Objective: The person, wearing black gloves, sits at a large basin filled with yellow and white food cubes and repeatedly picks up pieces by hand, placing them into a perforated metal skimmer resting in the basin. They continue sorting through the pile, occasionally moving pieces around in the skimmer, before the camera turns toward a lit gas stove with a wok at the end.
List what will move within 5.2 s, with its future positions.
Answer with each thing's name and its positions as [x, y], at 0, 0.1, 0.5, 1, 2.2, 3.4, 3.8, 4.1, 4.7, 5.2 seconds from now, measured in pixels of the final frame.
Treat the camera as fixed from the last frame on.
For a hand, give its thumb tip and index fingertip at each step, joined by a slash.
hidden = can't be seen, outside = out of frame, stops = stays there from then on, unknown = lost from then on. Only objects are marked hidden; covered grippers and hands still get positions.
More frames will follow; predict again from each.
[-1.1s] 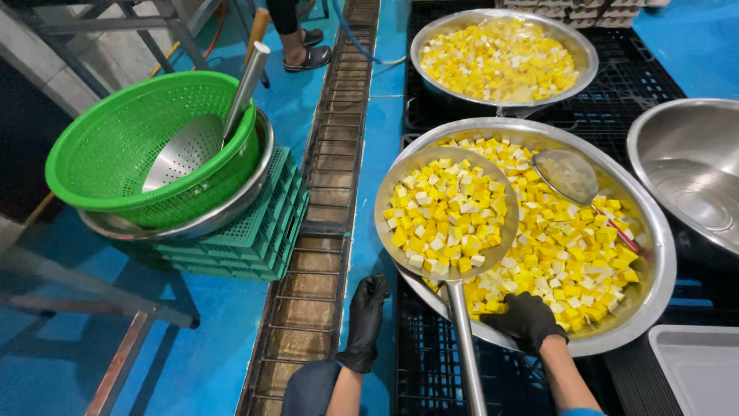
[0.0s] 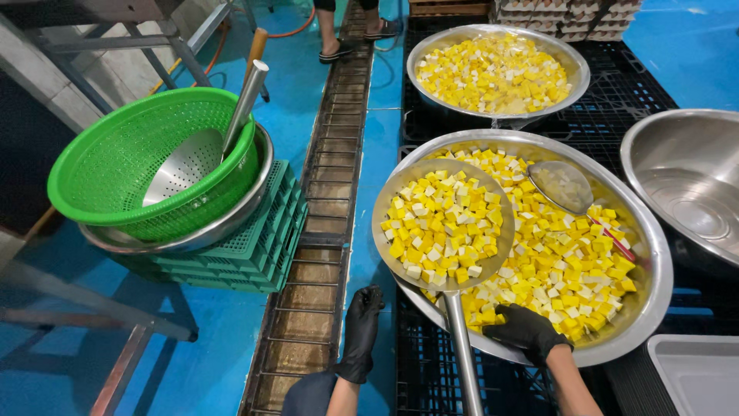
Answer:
handful of yellow and white food cubes: [499, 314] [499, 314] [496, 316] [501, 323] [442, 210] hidden hidden hidden hidden hidden
handful of yellow and white food cubes: hidden hidden hidden hidden hidden [475, 306] [471, 303] [469, 307] [474, 311] [519, 248]
left hand: [378, 292]/[381, 290] [377, 293]/[381, 291] [377, 294]/[381, 290] [376, 293]/[380, 288] [350, 298]/[355, 290] [371, 295]/[374, 293] [371, 293]/[375, 291] [374, 295]/[379, 293] [366, 296]/[373, 290] [360, 296]/[367, 290]
right hand: [486, 331]/[498, 309] [487, 330]/[499, 311] [486, 330]/[500, 315] [491, 334]/[499, 314] [432, 207]/[430, 186] [459, 321]/[476, 296] [457, 321]/[469, 288] [457, 322]/[463, 293] [454, 321]/[464, 293] [511, 241]/[501, 221]

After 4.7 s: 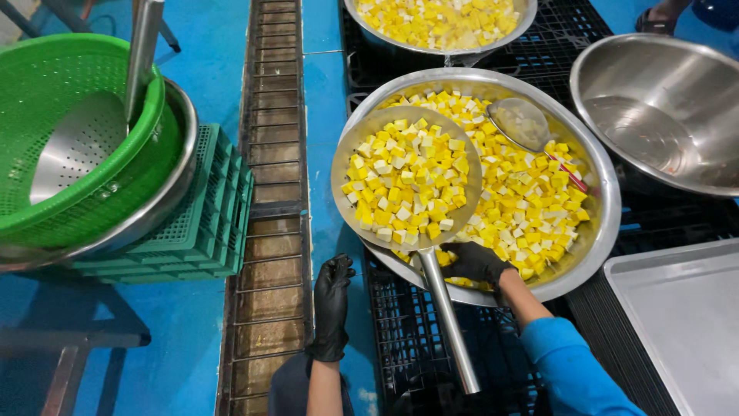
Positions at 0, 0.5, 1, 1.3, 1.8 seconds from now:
handful of yellow and white food cubes: [450, 259] [493, 192] [398, 157] [427, 162] [427, 162]
left hand: [342, 264]/[348, 257] [337, 266]/[342, 258] [324, 273]/[330, 264] [324, 267]/[331, 259] [343, 264]/[350, 257]
right hand: [434, 273]/[440, 244] [489, 186]/[476, 165] [383, 163]/[377, 138] [407, 145]/[409, 128] [451, 163]/[452, 152]

